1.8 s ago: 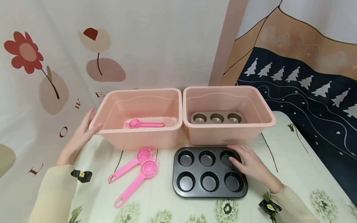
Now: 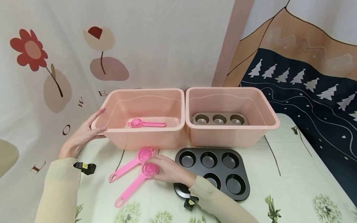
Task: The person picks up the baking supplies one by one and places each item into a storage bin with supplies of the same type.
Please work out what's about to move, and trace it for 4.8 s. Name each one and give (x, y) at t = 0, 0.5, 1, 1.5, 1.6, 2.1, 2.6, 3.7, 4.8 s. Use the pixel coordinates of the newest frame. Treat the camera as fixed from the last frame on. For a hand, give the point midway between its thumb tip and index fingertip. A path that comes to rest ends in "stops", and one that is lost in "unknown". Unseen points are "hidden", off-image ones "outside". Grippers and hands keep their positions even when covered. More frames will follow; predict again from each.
pink egg separator: (139, 181) (139, 181) (137, 184) (136, 182) (136, 181) (137, 179) (138, 169) (139, 131) (141, 110)
right hand: (143, 171) (140, 168) (141, 174) (141, 174) (141, 174) (143, 170) (145, 162) (148, 125) (144, 104)

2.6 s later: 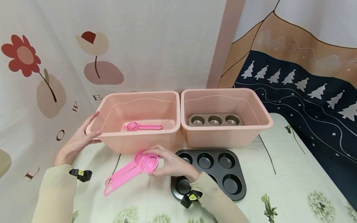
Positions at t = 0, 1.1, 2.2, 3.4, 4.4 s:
pink egg separator: (134, 172) (135, 134) (137, 113) (138, 96) (147, 103)
right hand: (141, 165) (143, 128) (139, 107) (140, 91) (147, 95)

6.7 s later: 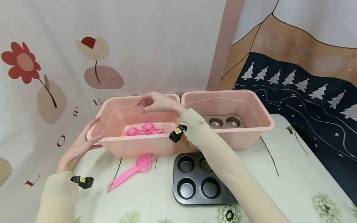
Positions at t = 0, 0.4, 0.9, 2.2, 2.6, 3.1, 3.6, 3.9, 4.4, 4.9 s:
right hand: (134, 109) (127, 117) (121, 131) (120, 165) (120, 168) (112, 173) (113, 178) (111, 183) (110, 184) (109, 185)

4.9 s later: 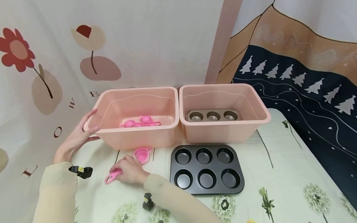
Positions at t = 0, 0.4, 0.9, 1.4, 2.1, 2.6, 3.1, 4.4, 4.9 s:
pink egg separator: (131, 164) (133, 166) (131, 162) (136, 158) (133, 153) (140, 141) (143, 129) (155, 110) (155, 119)
right hand: (107, 176) (108, 171) (111, 163) (115, 153) (128, 144) (140, 132) (146, 117) (155, 101) (155, 109)

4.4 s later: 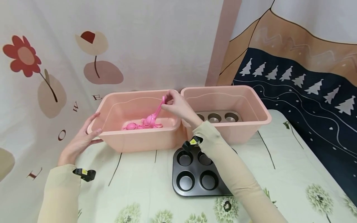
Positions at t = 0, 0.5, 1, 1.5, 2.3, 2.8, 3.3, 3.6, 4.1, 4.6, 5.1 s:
pink egg separator: (157, 113) (158, 122) (161, 123) (166, 122) (170, 124) stops
left hand: (95, 122) (96, 122) (96, 122) (96, 122) (96, 122) (96, 122) (94, 122) (92, 123) (91, 124) (93, 127) (99, 134)
right hand: (157, 103) (157, 112) (156, 115) (158, 109) (172, 107) (179, 112) (192, 118) (205, 119) (228, 120) (252, 117) (263, 111)

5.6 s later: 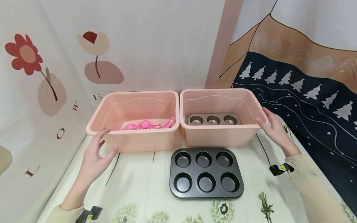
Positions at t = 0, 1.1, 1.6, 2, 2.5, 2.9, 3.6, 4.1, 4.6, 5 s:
left hand: (108, 138) (132, 146) (146, 152) (156, 158) (164, 161) (167, 164) (172, 165) stops

